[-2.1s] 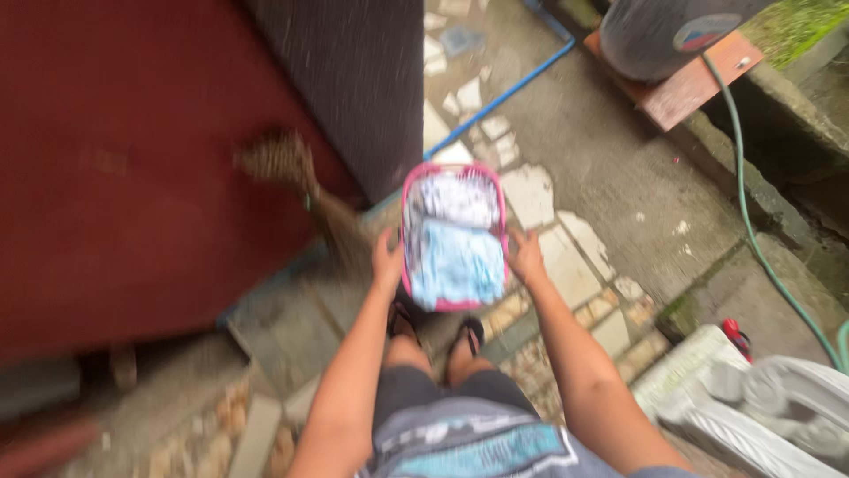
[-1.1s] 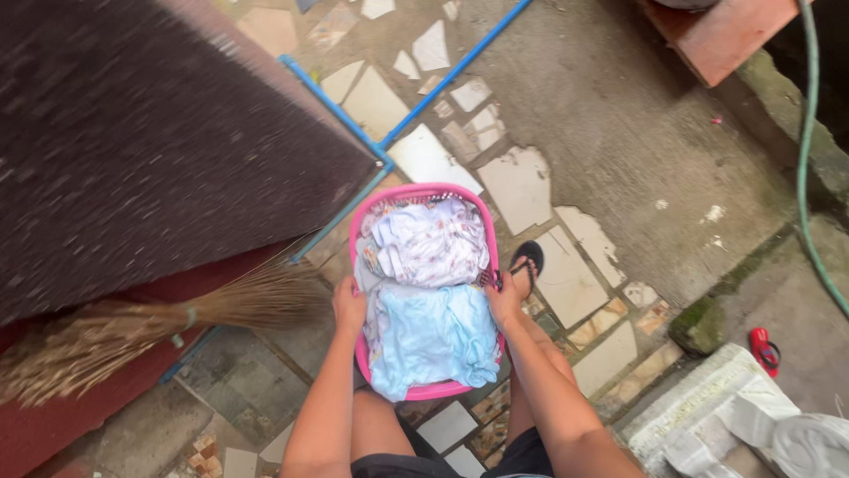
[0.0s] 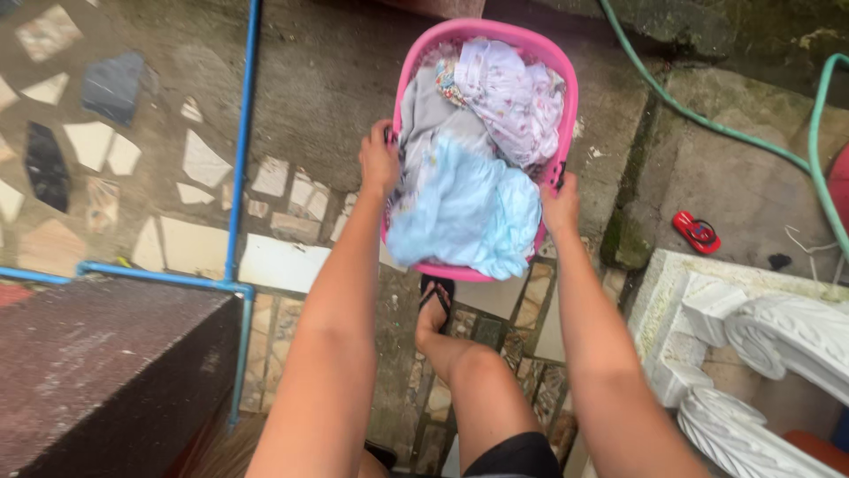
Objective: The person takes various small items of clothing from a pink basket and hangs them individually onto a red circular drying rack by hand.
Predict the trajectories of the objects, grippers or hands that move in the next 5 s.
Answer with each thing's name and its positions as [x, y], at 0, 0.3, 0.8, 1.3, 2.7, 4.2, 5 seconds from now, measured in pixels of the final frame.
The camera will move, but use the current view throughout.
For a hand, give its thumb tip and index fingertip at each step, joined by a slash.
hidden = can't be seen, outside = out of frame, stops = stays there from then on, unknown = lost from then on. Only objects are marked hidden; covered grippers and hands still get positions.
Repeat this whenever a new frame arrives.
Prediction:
pink laundry basket: [480, 150] [511, 166] stops
light blue garment: [464, 212] [486, 216] [590, 356] outside [87, 430] outside hidden
left hand: [397, 153]/[387, 125] [413, 217]/[404, 190] [524, 392]/[515, 306] unknown
right hand: [542, 187]/[558, 175] [469, 244]/[479, 216] [683, 342]/[688, 322] outside [381, 214]/[377, 182] unknown

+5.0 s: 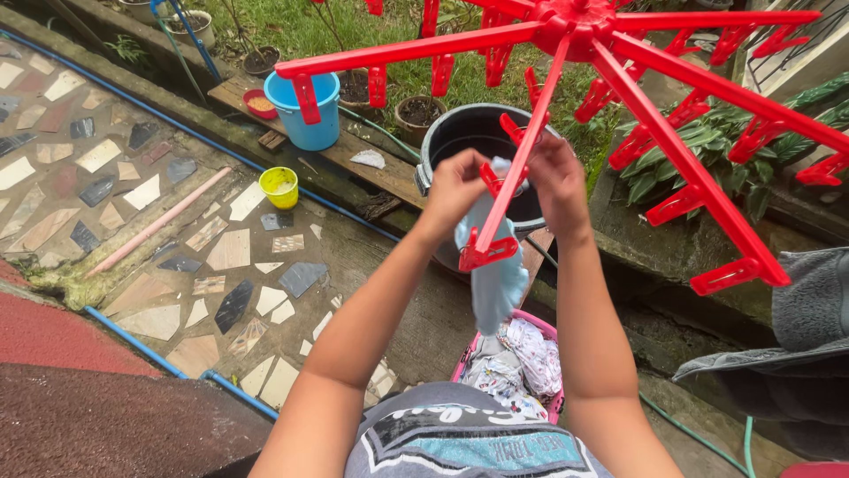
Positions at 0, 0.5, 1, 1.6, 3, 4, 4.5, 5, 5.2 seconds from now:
light blue garment: [494, 259] [447, 200] [481, 213] [449, 180] [380, 212] [493, 169] [582, 231] stops
red circular clip drying rack: [576, 27] [569, 44] [575, 26] [563, 28] [549, 37] [588, 197] stops
left hand: [499, 175]/[497, 171] [490, 129]/[487, 120] [486, 118]/[487, 113] [485, 106]/[487, 93] [406, 156]/[398, 145] [459, 193]/[445, 190] [489, 353]/[487, 342] [481, 363]/[480, 349] [484, 368]/[486, 353]
right hand: [523, 165]/[529, 151] [556, 102]/[547, 76] [553, 77]/[522, 49] [542, 80]/[526, 71] [476, 109]/[469, 80] [533, 189]/[546, 157] [542, 357]/[542, 353] [505, 378]/[515, 359] [491, 373]/[499, 345]

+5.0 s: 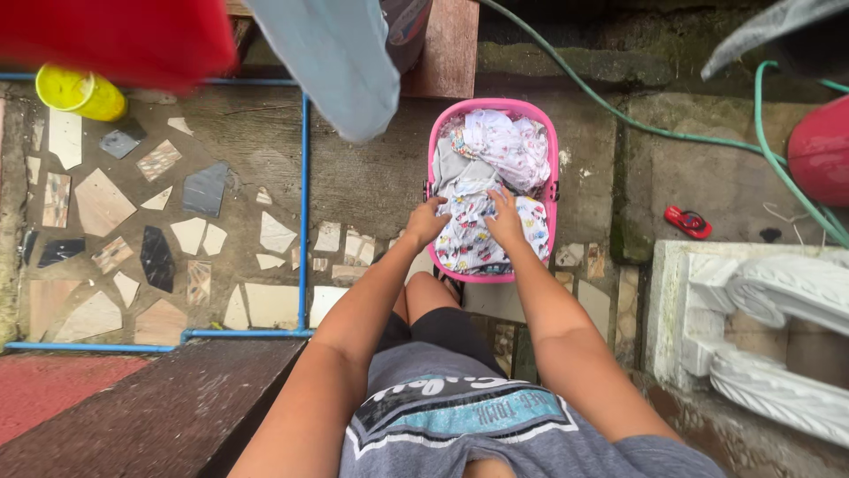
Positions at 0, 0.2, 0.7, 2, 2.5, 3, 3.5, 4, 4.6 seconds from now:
white cartoon-print garment: [488, 231] [487, 238] [511, 201] [346, 317] [404, 286] [382, 346] [388, 297] [408, 301] [471, 269]
left hand: [450, 217]/[443, 200] [455, 221]/[451, 201] [496, 214]/[499, 183] [377, 249]/[360, 204] [389, 214]/[382, 157] [422, 233]/[435, 190] [396, 185]/[371, 161] [397, 188]/[389, 149] [458, 198]/[440, 182]
right hand: [483, 218]/[486, 192] [466, 220]/[462, 185] [545, 208]/[537, 193] [451, 181]/[437, 156] [509, 110]/[509, 90] [472, 180]/[467, 164] [509, 208]/[489, 203] [564, 144]/[578, 127] [592, 152]/[578, 125]

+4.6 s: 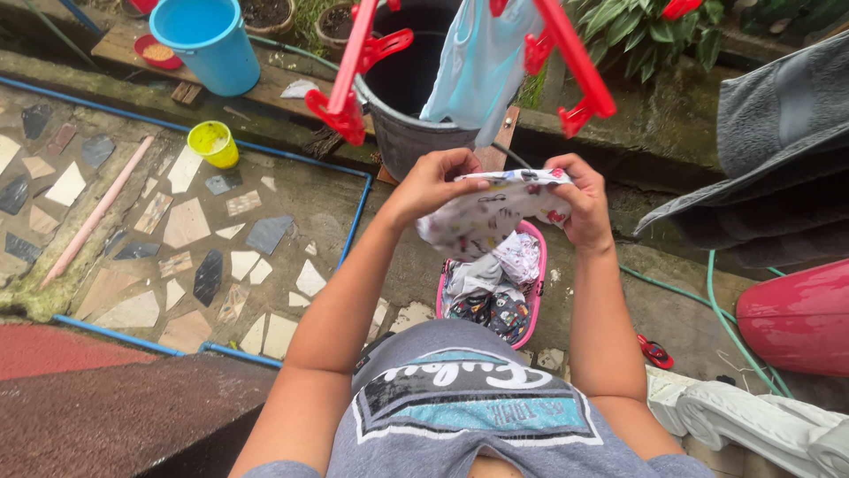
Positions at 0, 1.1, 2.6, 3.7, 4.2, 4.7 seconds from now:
white cartoon-print garment: [488, 210] [434, 210] [360, 184] [335, 188] [347, 181] [392, 190]
red circular clip drying rack: [464, 27] [464, 27] outside outside outside outside
left hand: [485, 191]/[475, 185] [441, 143]/[434, 137] [323, 93]/[320, 85] [301, 224]/[291, 206] [272, 138]/[272, 124] [373, 148]/[370, 131]
right hand: [556, 185]/[550, 171] [524, 72]/[500, 47] [362, 63]/[356, 41] [288, 95]/[296, 82] [323, 106]/[325, 83] [391, 156]/[386, 95]

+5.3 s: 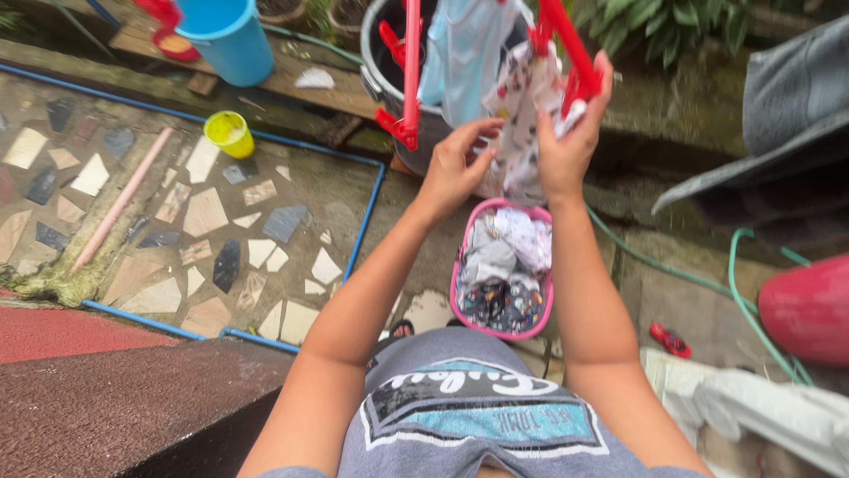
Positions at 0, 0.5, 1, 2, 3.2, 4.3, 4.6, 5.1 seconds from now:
pink laundry basket: [504, 268] [504, 268] [504, 268] [448, 229] [416, 215] stops
white cartoon-print garment: [531, 119] [526, 126] [504, 98] stops
dark patterned garment: [501, 305] [501, 305] [498, 287] [447, 270] [421, 206] [376, 157] [382, 138] [388, 136]
red circular clip drying rack: [531, 27] outside stops
left hand: [493, 153]/[500, 122] [514, 204]/[520, 178] [489, 266]/[489, 256] [394, 249]/[390, 240] [405, 211]/[398, 205] [346, 135]/[333, 100] [350, 113]/[346, 86] [328, 107]/[332, 103]
right hand: [539, 114]/[601, 67] [543, 156]/[581, 110] [510, 267]/[513, 260] [490, 241]/[495, 237] [435, 193]/[435, 176] [428, 132]/[417, 117] [452, 111]/[433, 97] [427, 81]/[425, 55]

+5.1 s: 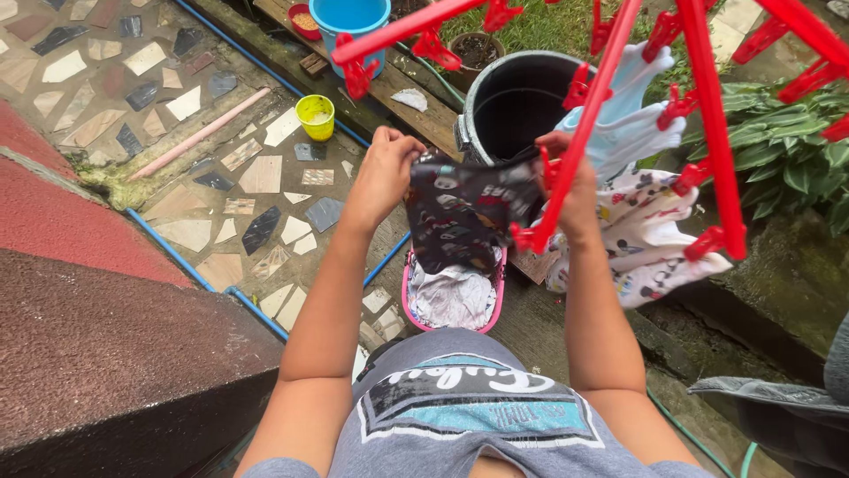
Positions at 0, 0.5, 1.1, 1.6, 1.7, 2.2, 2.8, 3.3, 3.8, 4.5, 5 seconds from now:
dark patterned garment: [464, 212] [482, 217] [490, 157] [491, 169] [492, 168] [477, 145] [464, 151] [475, 147] [477, 132] [466, 155] [479, 154]
red circular clip drying rack: [650, 20] [650, 20] outside outside outside outside outside outside outside outside outside
left hand: [413, 152]/[419, 150] [514, 168]/[515, 150] [517, 77]/[517, 55] [514, 69]/[514, 62] [517, 70]/[520, 60] [502, 65]/[500, 50] [513, 59]/[512, 48] [526, 41]/[516, 29] [459, 147]/[447, 134] [466, 101]/[452, 85] [505, 86]/[499, 71]
right hand: [535, 172]/[546, 144] [514, 157]/[522, 139] [602, 63]/[595, 36] [613, 61]/[628, 33] [615, 61]/[613, 27] [576, 54]/[577, 6] [561, 41]/[571, 3] [552, 49]/[560, 15] [554, 83]/[548, 66] [529, 69]/[535, 52] [540, 72]/[553, 61]

